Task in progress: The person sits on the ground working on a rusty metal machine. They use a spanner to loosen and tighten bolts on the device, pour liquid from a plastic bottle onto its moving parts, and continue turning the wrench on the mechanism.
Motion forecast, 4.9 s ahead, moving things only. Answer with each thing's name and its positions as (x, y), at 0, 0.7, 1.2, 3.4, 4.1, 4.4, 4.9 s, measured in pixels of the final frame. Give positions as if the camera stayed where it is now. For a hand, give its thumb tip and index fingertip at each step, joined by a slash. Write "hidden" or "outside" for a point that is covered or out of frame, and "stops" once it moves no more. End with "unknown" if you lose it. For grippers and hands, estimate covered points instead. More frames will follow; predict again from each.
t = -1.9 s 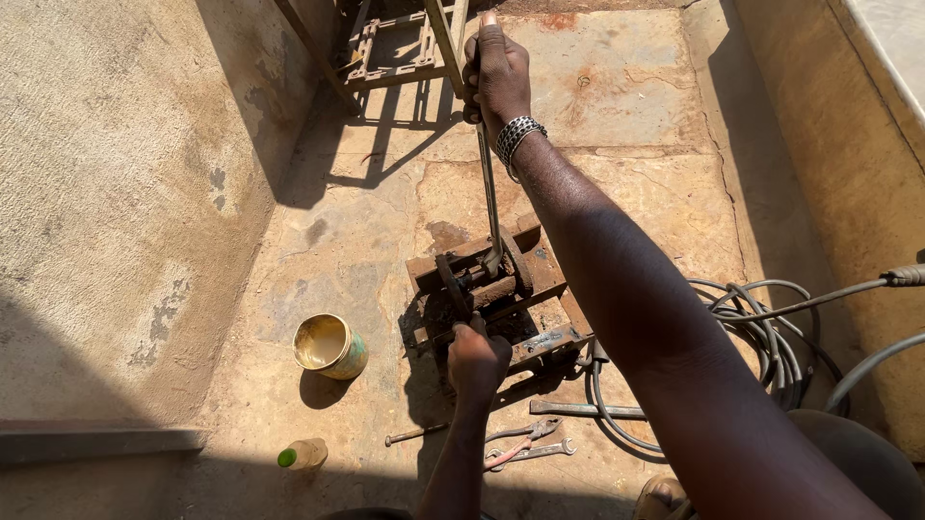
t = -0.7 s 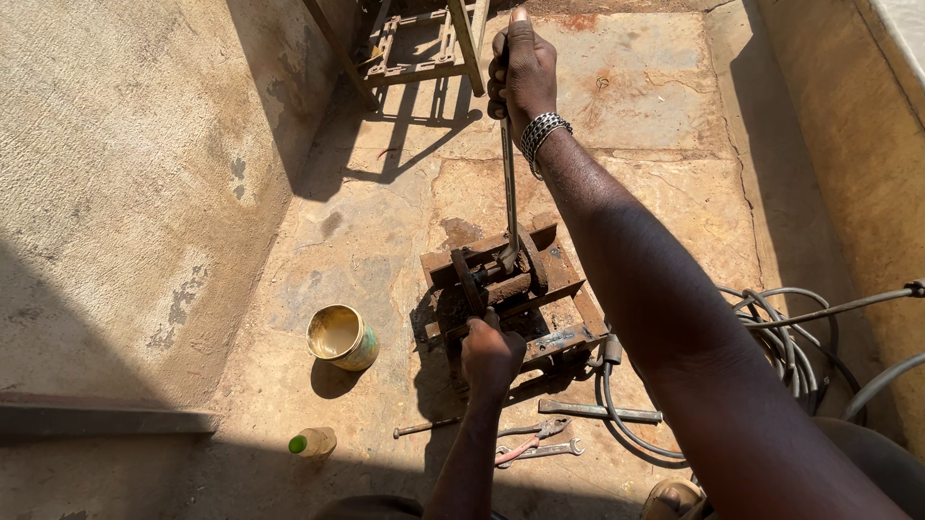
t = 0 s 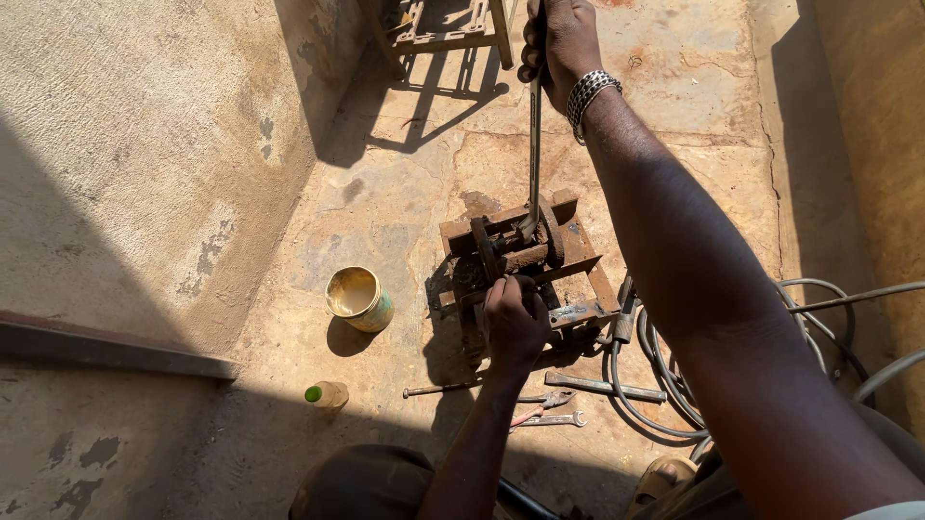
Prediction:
long steel spanner: (535, 130) (531, 138) (534, 139) hidden (550, 163) (554, 166) (551, 158)
left hand: (536, 292)/(529, 284) (533, 276)/(530, 283) (555, 307)/(549, 308) (532, 298)/(529, 306) (533, 307)/(531, 316) (532, 302)/(525, 312) (520, 287)/(525, 300)
right hand: outside/(545, 25) (523, 11)/(537, 43) (537, 16)/(553, 56) unknown

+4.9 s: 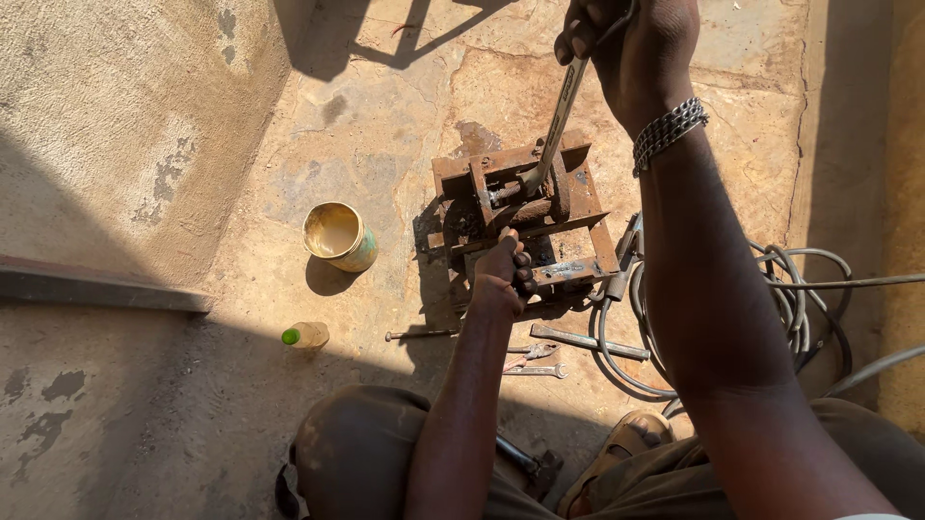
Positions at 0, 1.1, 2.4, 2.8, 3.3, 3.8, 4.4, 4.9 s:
long steel spanner: (568, 95) (590, 180) hidden (592, 174) (582, 175) stops
plastic bottle with green cap: (306, 335) (306, 335) (316, 337) (321, 230) (419, 138) (466, 139) stops
left hand: (513, 233)/(517, 247) (506, 229)/(518, 248) (341, 332)/(298, 320) (339, 257)/(316, 225) (424, 149)/(371, 100) (491, 154)/(438, 106) (503, 156)/(454, 110) (497, 157)/(445, 110)
right hand: outside/(618, 14) (707, 157)/(668, 178) unknown

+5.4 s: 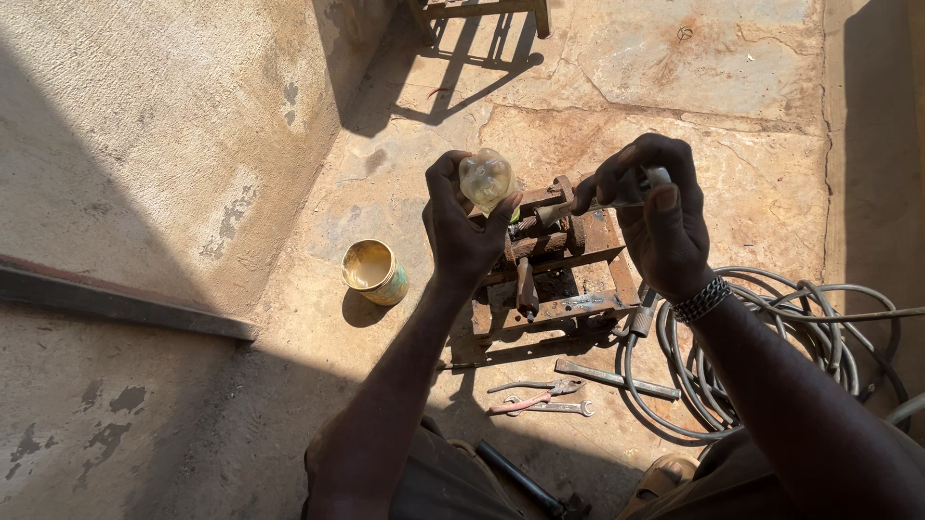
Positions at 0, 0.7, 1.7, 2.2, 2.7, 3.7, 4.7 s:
plastic bottle with green cap: (487, 182) (487, 183) (493, 188) (497, 187) (496, 186) (357, 218) hidden
left hand: (518, 195)/(468, 156) (517, 195)/(468, 156) (519, 198)/(474, 162) (522, 200)/(479, 161) (522, 198)/(476, 161) (351, 203)/(359, 204) (350, 400)/(341, 383)
right hand: (668, 191)/(624, 167) (669, 189)/(625, 167) (669, 192)/(623, 165) (669, 191)/(623, 166) (668, 194)/(622, 167) (679, 188)/(635, 160) (723, 189)/(679, 159)

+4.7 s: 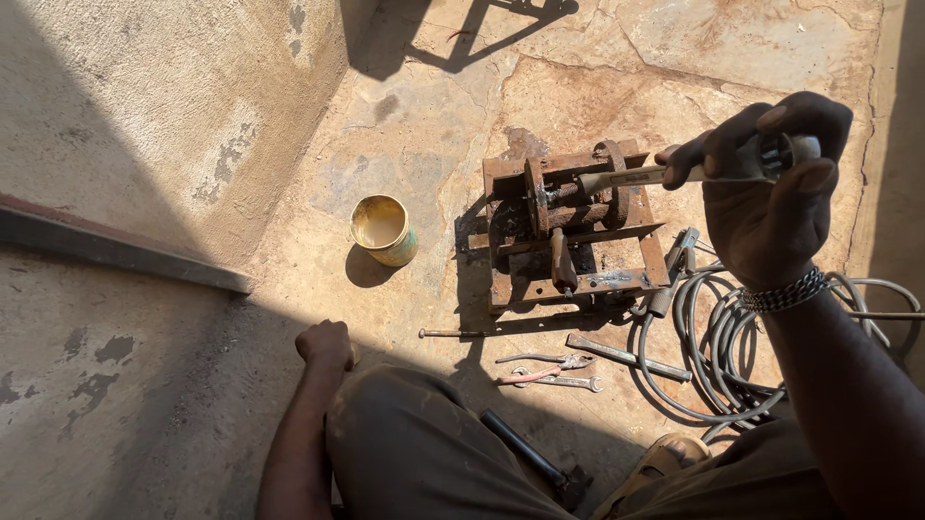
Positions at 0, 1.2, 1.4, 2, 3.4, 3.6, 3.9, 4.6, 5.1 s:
long steel spanner: (658, 175) (616, 177) (616, 179) (652, 192) (630, 111) (628, 116) (619, 101) (600, 70) (644, 96)
left hand: (347, 360)/(338, 341) (543, 219)/(557, 232) (543, 225)/(551, 238) (555, 226)/(560, 243) (574, 252)/(552, 240) (574, 252)/(551, 238) (575, 249)/(559, 243) (558, 247)/(533, 232) (544, 238)/(544, 239)
right hand: (823, 171)/(767, 132) (615, 186)/(644, 188) (622, 193)/(659, 191) (708, 138)/(702, 153) outside outside/(658, 25) unknown

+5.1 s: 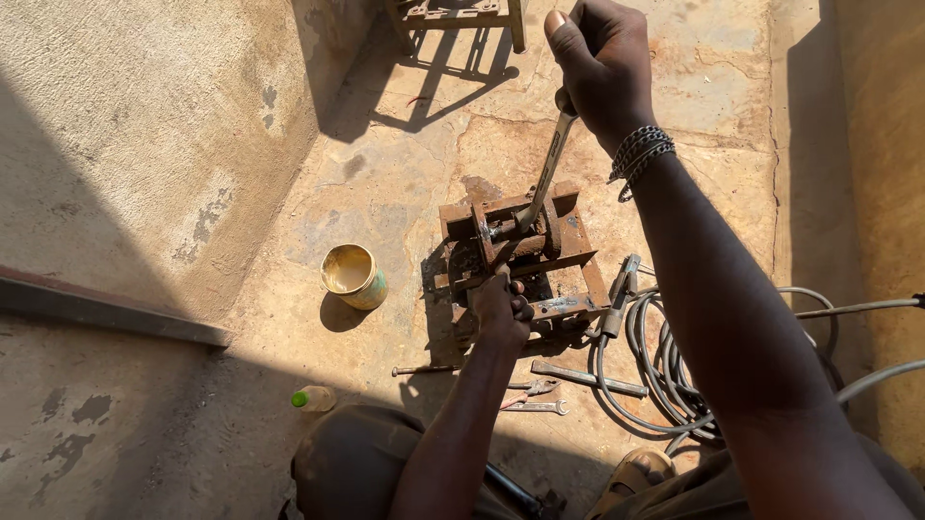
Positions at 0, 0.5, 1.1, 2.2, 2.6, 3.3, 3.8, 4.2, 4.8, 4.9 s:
long steel spanner: (556, 147) (559, 180) (552, 188) (531, 141) (525, 127) (559, 173) (555, 200) (550, 140) (530, 120) (526, 127)
left hand: (505, 273)/(505, 274) (505, 274)/(507, 270) (526, 273)/(493, 264) (529, 295)/(506, 275) (511, 283)/(499, 285) (502, 267)/(504, 281) (522, 279)/(485, 264) (526, 279)/(502, 263) (530, 291)/(515, 286) (527, 299)/(497, 279)
right hand: (549, 19)/(567, 58) (576, 83)/(592, 117) (558, 100)/(576, 131) unknown

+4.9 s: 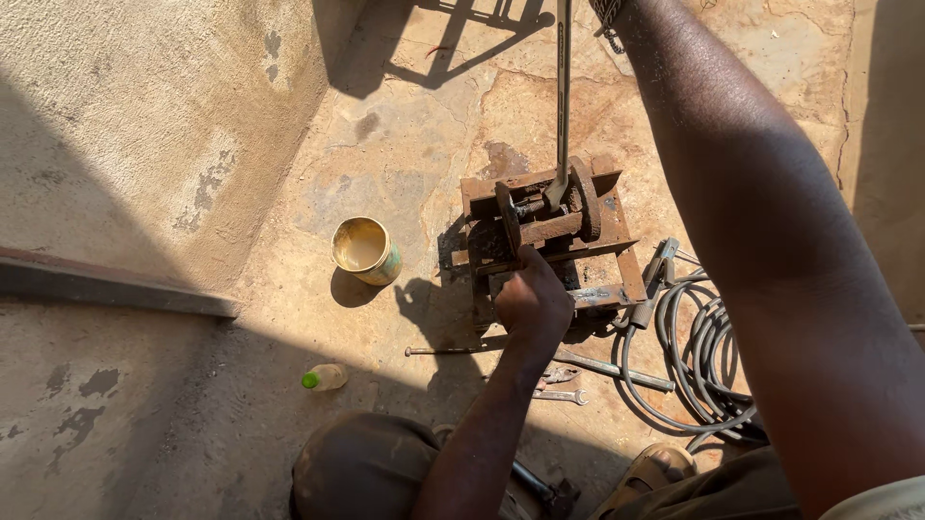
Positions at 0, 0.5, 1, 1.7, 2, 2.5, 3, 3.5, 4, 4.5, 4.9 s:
long steel spanner: (564, 90) (584, 130) (593, 175) (585, 117) (583, 103) (618, 111) (633, 122) (628, 149) (614, 148) (626, 152) (631, 163)
left hand: (550, 281)/(519, 259) (530, 265)/(500, 249) (528, 257)/(511, 255) (541, 267)/(509, 246) (549, 267)/(541, 282) (568, 279)/(527, 255) (566, 277)/(518, 248) (560, 276)/(513, 242) (553, 273)/(507, 241) stops
right hand: outside/(570, 23) outside/(590, 19) (621, 64)/(637, 97) unknown

